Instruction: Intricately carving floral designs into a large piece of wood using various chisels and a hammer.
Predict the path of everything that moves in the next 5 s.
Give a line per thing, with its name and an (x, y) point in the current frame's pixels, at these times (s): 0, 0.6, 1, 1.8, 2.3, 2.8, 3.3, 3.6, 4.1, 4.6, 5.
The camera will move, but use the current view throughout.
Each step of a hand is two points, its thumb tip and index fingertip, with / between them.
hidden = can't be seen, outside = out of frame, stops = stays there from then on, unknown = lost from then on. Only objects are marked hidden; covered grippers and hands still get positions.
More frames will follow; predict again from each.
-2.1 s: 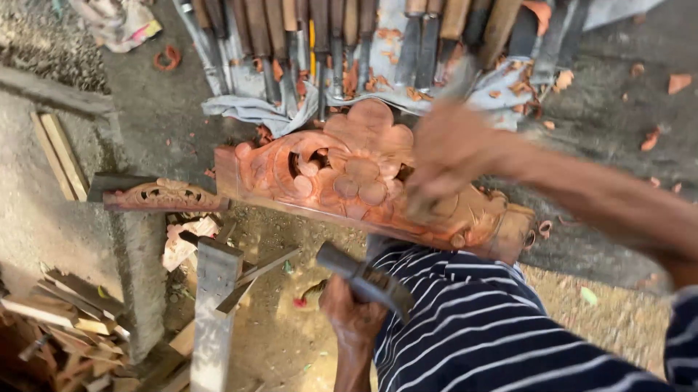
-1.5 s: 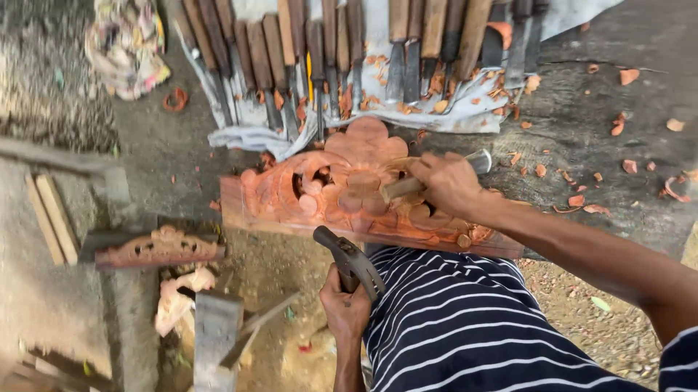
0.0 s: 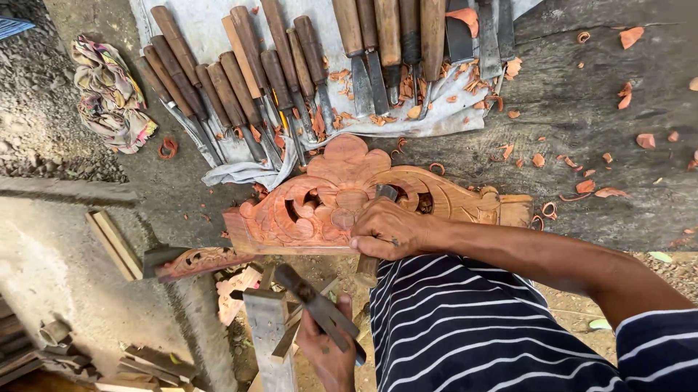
claw hammer: (322, 313) (332, 280) (320, 236) (332, 228) (321, 225) (317, 233) (323, 240) (324, 240) (321, 228) (307, 221) (321, 237)
short wooden-handled gouge: (375, 234) (481, 113) (445, 225) (541, 227) (543, 215) (355, 77) (351, 44) stops
long dark-handled flat chisel: (372, 52) (372, 52) (372, 52) (372, 52) (372, 52) (372, 52) (372, 52) (372, 52) (364, 51) (525, 269) (634, 317)
left hand: (342, 299)/(334, 307) (345, 285)/(335, 286) (318, 262)/(310, 263) (316, 252)/(308, 244) (315, 253)/(305, 244) (308, 252)/(307, 233) (303, 253)/(296, 240) (300, 250)/(296, 237) (305, 244)/(295, 234) (305, 242)/(293, 235) (324, 264)/(311, 237)
right hand: (357, 245)/(368, 246) (427, 143)/(444, 138) (426, 240)/(416, 203) (500, 226)/(518, 220) (514, 232)/(533, 210) (355, 111)/(361, 65) (359, 89)/(365, 74) (366, 104)/(378, 83) (383, 87)/(394, 79) (463, 232)/(478, 231) (545, 270)/(561, 264)

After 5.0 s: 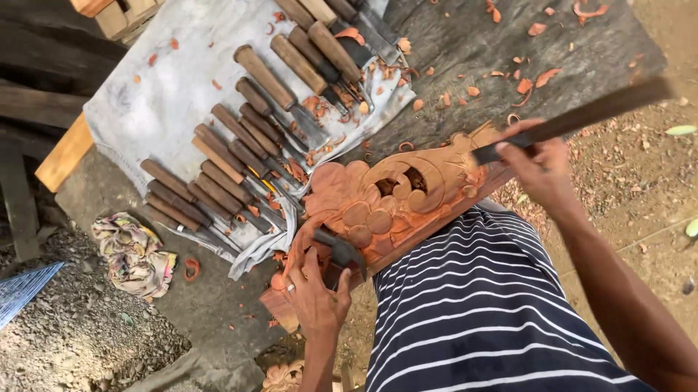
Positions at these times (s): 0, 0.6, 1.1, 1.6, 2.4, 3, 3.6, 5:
claw hammer: (336, 265) (329, 273) (329, 273) (329, 273) (329, 273) (331, 253) (327, 252) (403, 197)
long dark-handled flat chisel: (567, 122) (619, 103) (607, 75) (564, 73) (291, 92) (310, 88) (310, 88) hidden
wide chisel with light brown flared handle: (284, 99) (284, 99) (284, 99) (284, 99) (284, 99) (307, 91) (489, 165) hidden
left hand: (346, 271)/(321, 256) (462, 178)/(418, 163) (459, 186)/(420, 174) (449, 192)/(421, 174) (359, 256)/(357, 238) (332, 260)/(307, 254) (318, 262)/(301, 251) (386, 194)/(410, 191)
right hand: (499, 150)/(505, 137) (581, 111)/(590, 105) (577, 90)/(585, 84) (512, 110)/(516, 101) (312, 118)/(318, 104) (304, 116)/(314, 107) (433, 163)/(446, 157) (372, 190)/(379, 181)

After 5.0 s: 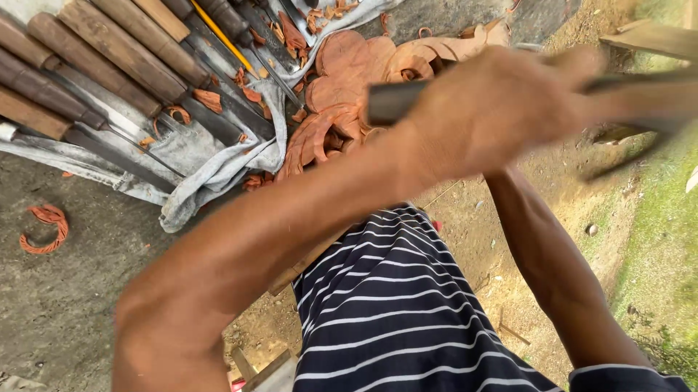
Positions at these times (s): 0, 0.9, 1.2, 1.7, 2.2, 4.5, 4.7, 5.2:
claw hammer: (556, 100) (564, 46) (585, 35) (515, 40) (499, 53) (131, 335) (131, 335) (187, 248)
wide chisel with light brown flared handle: hidden hidden hidden hidden hidden hidden (350, 53) (479, 105)
left hand: (564, 84)/(656, 70) (677, 43)/(636, 33) outside/(639, 44) (542, 30)/(632, 13) (530, 49)/(594, 29) (326, 212)/(317, 214) (332, 232)/(288, 212) (193, 277)/(129, 255)
right hand: (399, 111)/(414, 97) (391, 132)/(407, 119) (394, 141)/(411, 128) (428, 132)/(445, 119) (450, 105)/(469, 90) (325, 93)/(326, 82) (322, 118)/(327, 102) (435, 124)/(437, 125)

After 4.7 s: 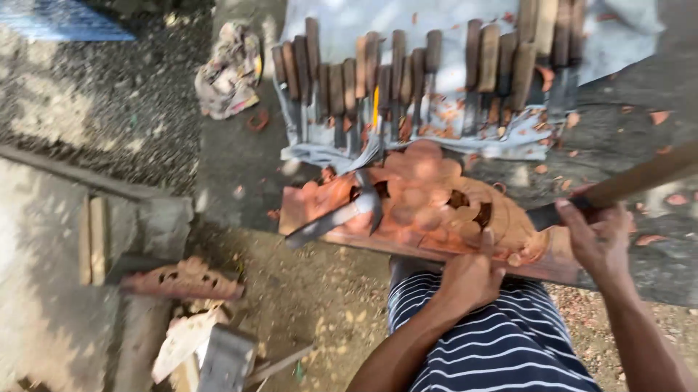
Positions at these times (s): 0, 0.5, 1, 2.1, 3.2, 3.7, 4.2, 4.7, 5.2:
claw hammer: (344, 213) (399, 205) (383, 198) outside (657, 294) (686, 315) outside outside (663, 289)
wide chisel with light brown flared handle: (622, 187) outside outside (672, 283) hidden hidden hidden hidden hidden
left hand: (496, 270)/(479, 235) (421, 208)/(415, 174) (416, 217)/(409, 188) outside outside outside outside outside outside
right hand: (563, 204)/(575, 199) (653, 284)/(653, 289) outside (626, 260)/(637, 261) (572, 260)/(585, 260) (558, 260)/(577, 259) (568, 261)/(578, 264) (554, 261)/(559, 258) (551, 261)/(558, 258)

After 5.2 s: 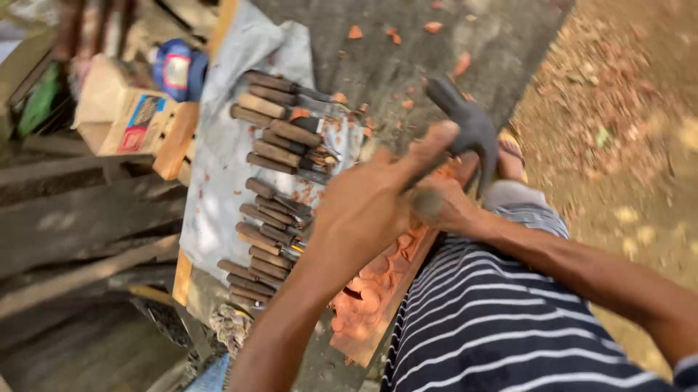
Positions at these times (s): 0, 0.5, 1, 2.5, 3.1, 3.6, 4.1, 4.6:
claw hammer: (442, 147) (281, 204) (318, 116) (393, 82) (330, 60) (374, 69) (391, 78) (367, 114)
left hand: (405, 200)/(438, 127) (317, 221)/(245, 170) (323, 163)/(262, 87) (399, 120)/(409, 36) (330, 130)/(282, 25) (371, 94)/(387, 13) (395, 131)/(392, 32) (366, 132)/(369, 48)
right hand: (414, 205)/(415, 196) (405, 158)/(414, 140) (406, 175)/(398, 156) (408, 180)/(404, 159) (405, 151)/(389, 128) (403, 167)/(392, 141) (406, 160)/(398, 146) (397, 170)/(396, 152)

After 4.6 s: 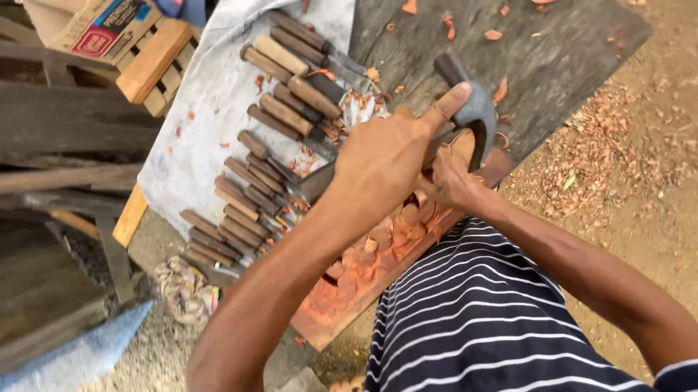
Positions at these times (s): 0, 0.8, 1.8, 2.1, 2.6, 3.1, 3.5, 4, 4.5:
claw hammer: (436, 131) (425, 72) (384, 114) (383, 85) (382, 126) (530, 117) (654, 136) (561, 144) (666, 124)
wide chisel with light brown flared handle: hidden (439, 112) (429, 136) (425, 128) (416, 147) (515, 159) hidden hidden hidden
left hand: (426, 147)/(465, 68) (406, 120)/(409, 32) (364, 159)/(369, 67) (368, 138)/(367, 54) (348, 164)/(386, 83) (479, 166)/(543, 65) (616, 146)/outside (589, 163)/(671, 115) (583, 147)/(690, 91)
right hand: (415, 180)/(418, 161) (418, 163)/(416, 133) (410, 167)/(417, 145) (407, 168)/(414, 153) (410, 174)/(428, 167) (465, 176)/(478, 170) (465, 178)/(477, 170) (466, 181)/(478, 171) (462, 182)/(475, 165)

